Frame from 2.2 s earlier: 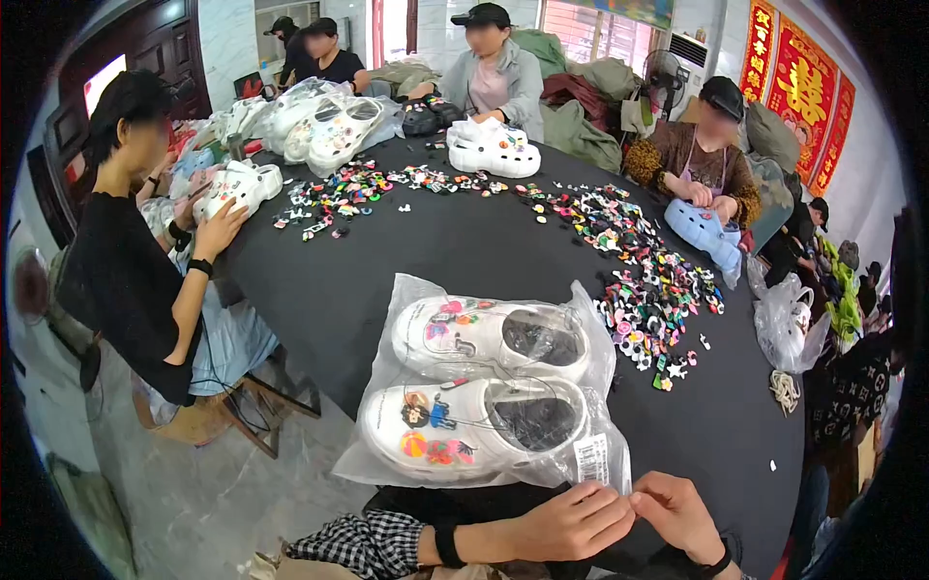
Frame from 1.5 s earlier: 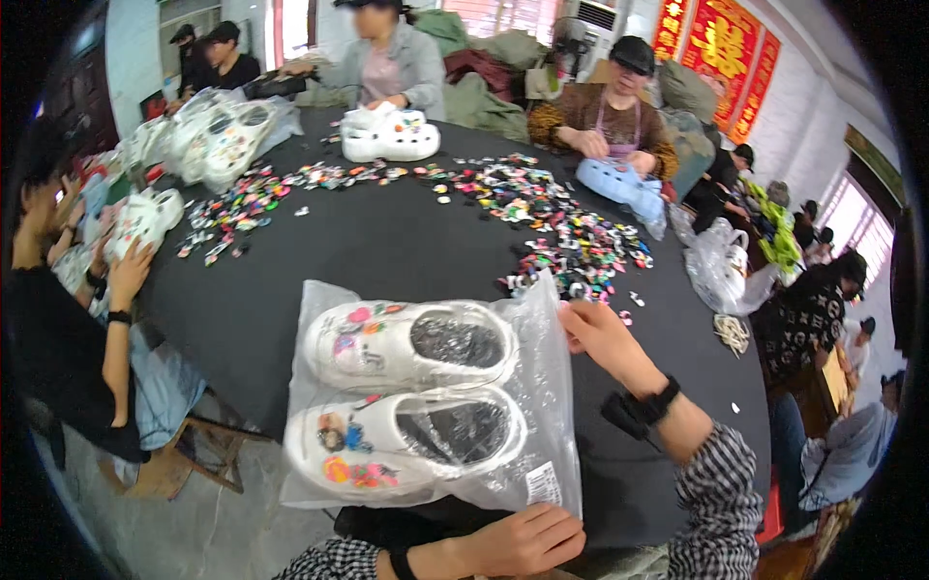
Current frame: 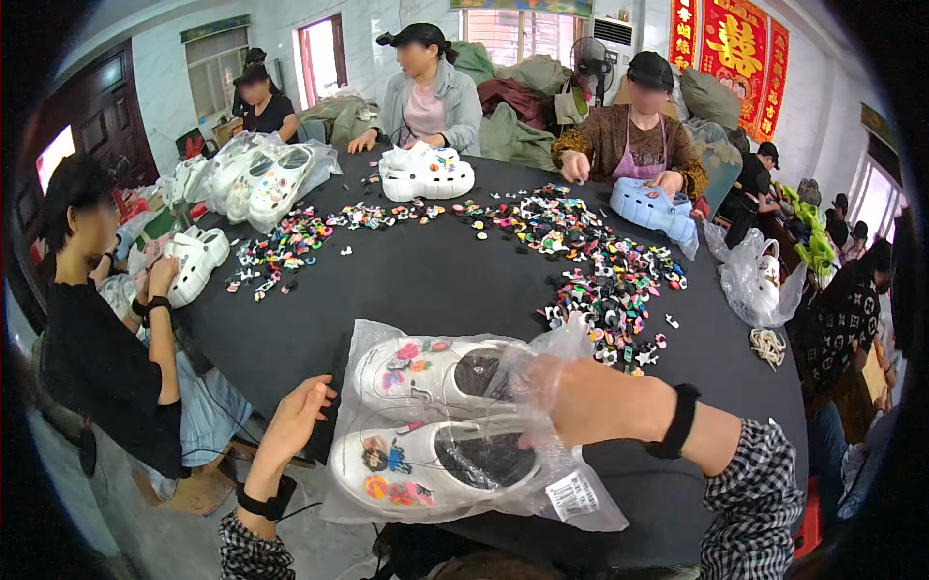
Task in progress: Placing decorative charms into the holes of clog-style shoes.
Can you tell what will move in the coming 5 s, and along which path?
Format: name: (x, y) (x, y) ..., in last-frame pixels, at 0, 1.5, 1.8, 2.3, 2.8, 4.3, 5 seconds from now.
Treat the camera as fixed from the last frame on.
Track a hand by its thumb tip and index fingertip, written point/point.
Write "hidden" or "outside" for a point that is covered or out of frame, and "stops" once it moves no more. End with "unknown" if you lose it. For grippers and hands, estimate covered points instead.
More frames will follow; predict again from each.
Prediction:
translucent plastic bag: (472, 428) (375, 402) (327, 345) (603, 438) (543, 303) (598, 438) (595, 443)
white clog: (443, 464) (635, 491) (617, 519) stops
white clog: (450, 374) (670, 420) (709, 421) stops
left hand: (320, 384)/(328, 379) (223, 332)/(236, 327) (170, 244)/(202, 219) (786, 411)/(779, 374) (414, 290)/(440, 236) (505, 390)/(539, 358) (492, 508)/(526, 487)
right hand: (530, 430)/(519, 398) (713, 486)/(721, 479) (698, 495)/(710, 457) (645, 250)/(602, 98) (670, 256)/(660, 232) (723, 459)/(709, 422) (647, 508)/(678, 431)

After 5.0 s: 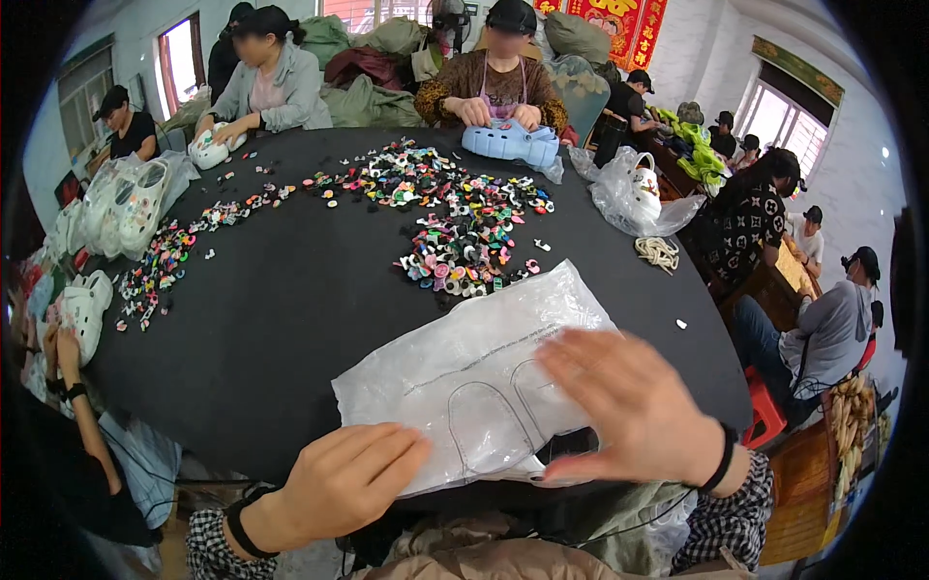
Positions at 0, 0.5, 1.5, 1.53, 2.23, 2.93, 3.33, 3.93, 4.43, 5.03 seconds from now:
translucent plastic bag: (472, 384) (533, 350) (601, 378) (594, 377) (529, 371) (531, 390) (533, 385) (705, 366) (653, 372) (613, 398)
white clog: (508, 470) (508, 470) (508, 470) (508, 470) (508, 470) (508, 470) (508, 470) (508, 470) (498, 426) (494, 427)
left hand: (395, 476)/(418, 446) (439, 356)/(484, 330) (579, 374)/(616, 353) (568, 364)/(613, 336) (493, 453)/(497, 380) (480, 377)/(486, 348) (474, 359)/(473, 344) (544, 398)/(562, 338) (436, 453)/(434, 386) (456, 475)/(419, 399)
right hand: (557, 438)/(559, 352) (522, 459)/(507, 409) (562, 463)/(559, 434) (567, 463)/(561, 436) (588, 450)/(569, 424) (584, 391)/(591, 363) (581, 426)/(582, 372) (765, 280)/(759, 258) (566, 421)/(559, 406) (588, 482)/(548, 438)

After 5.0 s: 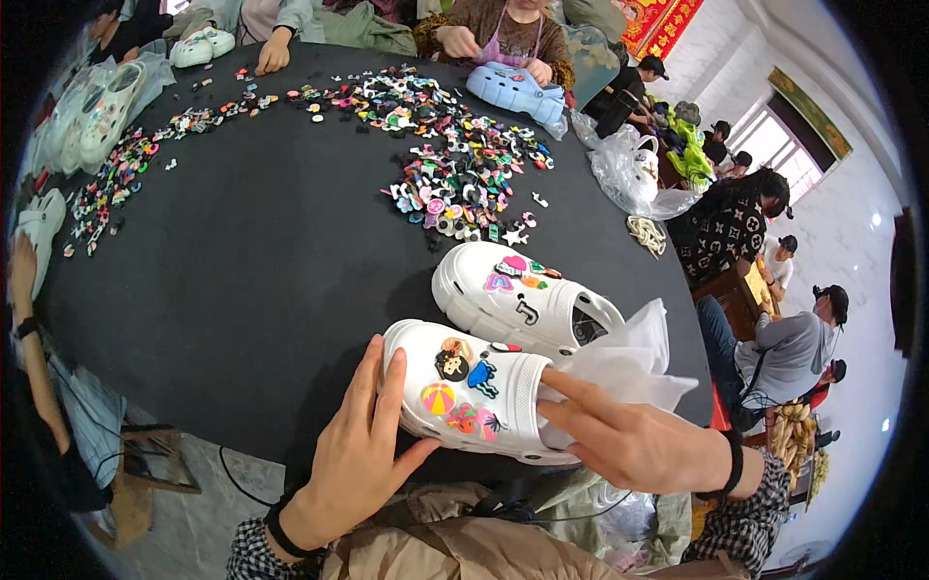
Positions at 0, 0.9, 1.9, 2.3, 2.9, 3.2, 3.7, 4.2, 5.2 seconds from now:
translucent plastic bag: (624, 377) (567, 422) (488, 406) (461, 392) (284, 269) stops
white clog: (486, 394) (489, 396) (432, 341) (422, 329) (360, 232) (360, 232) (346, 232) (347, 236) (338, 250)
white clog: (525, 300) (525, 300) (525, 300) (525, 342) (441, 305) (441, 305) (436, 299) stops
pink and purple butterfly charm: (499, 283) (499, 283) (499, 283) (499, 283) (499, 283) (499, 283) (499, 283) (499, 283) (443, 174)
left hand: (430, 443)/(399, 354) (427, 444)/(396, 356) (501, 485)/(488, 431) (449, 472)/(466, 428) (313, 398)/(317, 302) (392, 344)/(436, 273) (400, 344)/(434, 286) (403, 341)/(432, 288) (387, 336)/(427, 294)
right hand: (578, 461)/(544, 412) (598, 431)/(556, 415) (525, 420)/(512, 364) (562, 357)/(556, 302) (492, 266)/(480, 248) (444, 253)/(437, 224) (446, 280)/(457, 263) (429, 226)/(420, 207) (464, 198)/(457, 185)

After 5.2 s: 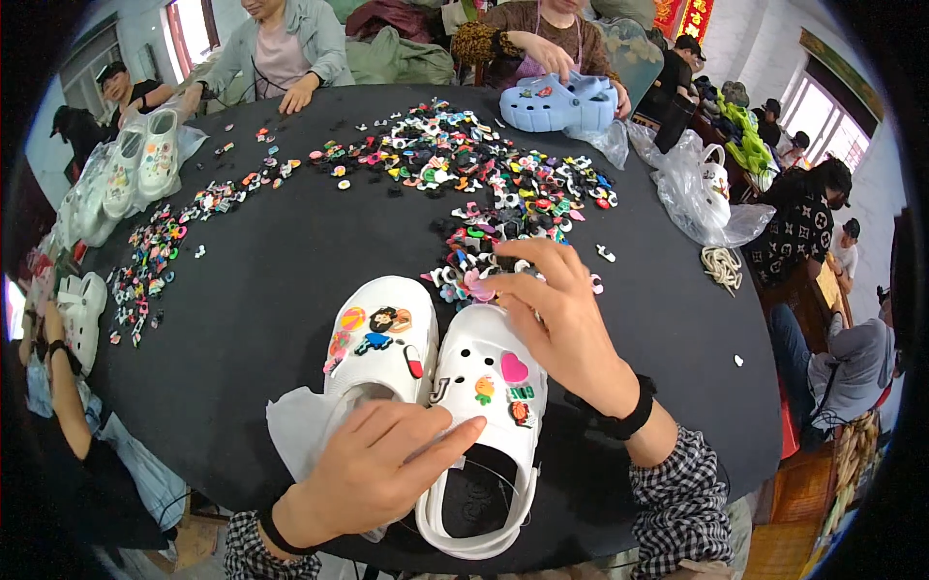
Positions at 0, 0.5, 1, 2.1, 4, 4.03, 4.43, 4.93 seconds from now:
white clog: (483, 425) (487, 428) (484, 422) (483, 423) (457, 433) stops
black letter J charm: (441, 389) (442, 398) (519, 303) hidden hidden hidden hidden hidden
round red and black charm: (520, 413) (520, 413) (520, 413) (571, 375) hidden hidden hidden hidden
left hand: (434, 461)/(473, 426) (446, 469)/(495, 446) (434, 466)/(474, 448) (423, 456)/(467, 442) (413, 449)/(386, 388) (413, 449)/(387, 389) (403, 447)/(399, 385) (406, 445)/(405, 390)
right hand: (515, 294)/(505, 279) (447, 412)/(457, 405) (519, 283)/(505, 295) (568, 389)/(574, 370) (440, 384)/(424, 355) (439, 381)/(429, 354) (443, 378)/(445, 356) (433, 342)/(386, 322)

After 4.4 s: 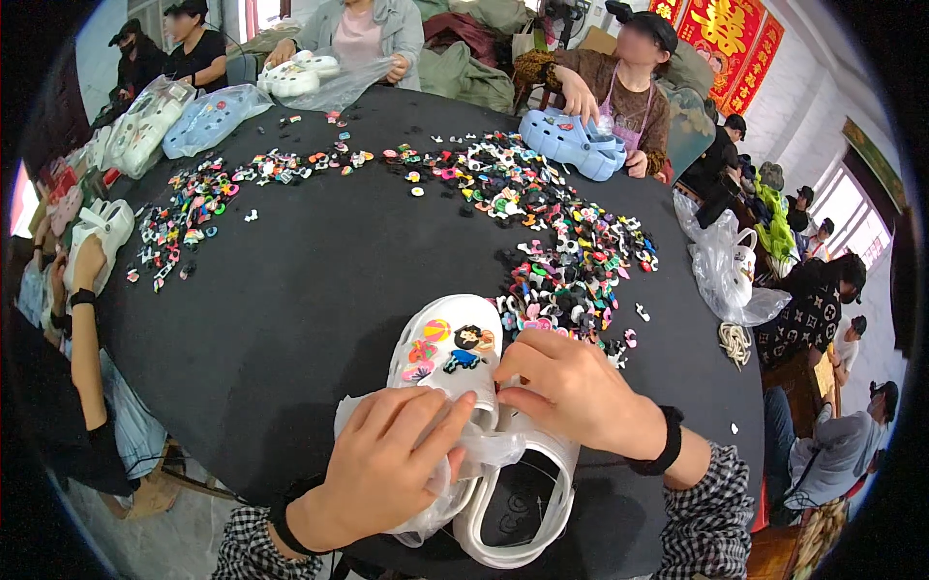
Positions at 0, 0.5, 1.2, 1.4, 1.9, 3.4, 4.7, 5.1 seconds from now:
blue charm: (463, 360) (462, 358) (524, 342) (512, 328) hidden hidden hidden hidden
pink and black palm charm: (417, 373) (417, 373) (417, 373) (417, 373) (417, 373) (502, 312) hidden hidden
cartoon girl face charm: (467, 336) (467, 336) (467, 336) (467, 336) (467, 336) (467, 336) (456, 336) (500, 300)
right hand: (505, 397)/(515, 378) (502, 363)/(465, 336) (539, 351)/(526, 338) (534, 313)/(501, 288) (419, 342)/(419, 346) (508, 309)/(498, 300) (458, 345)/(465, 329) (487, 280)/(492, 297)

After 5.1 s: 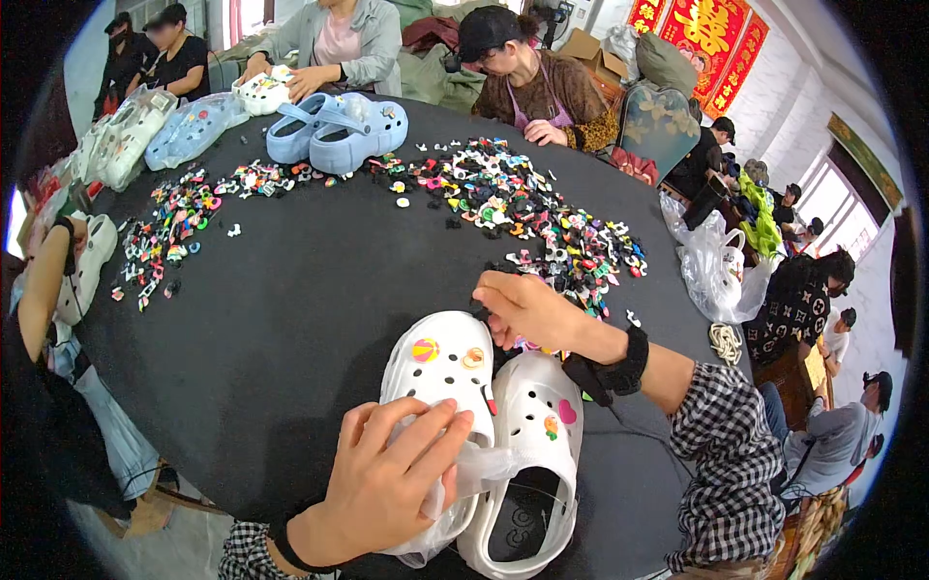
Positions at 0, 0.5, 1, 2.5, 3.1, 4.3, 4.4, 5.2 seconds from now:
beach ball charm: (425, 349) (425, 349) (425, 349) (532, 324) hidden hidden hidden hidden
left hand: (443, 471)/(463, 422) (439, 467)/(460, 423) (439, 465)/(460, 421) (418, 464)/(449, 415) (416, 460)/(451, 410) (465, 476)/(492, 415) (468, 478)/(495, 418) (470, 474)/(501, 440)
right hand: (477, 296)/(481, 312) (552, 299)/(536, 282) (502, 380)/(478, 364) (519, 344)/(513, 323) (488, 408)/(498, 400) (570, 373)/(576, 363) (563, 387)/(565, 369) (569, 446)/(563, 432)

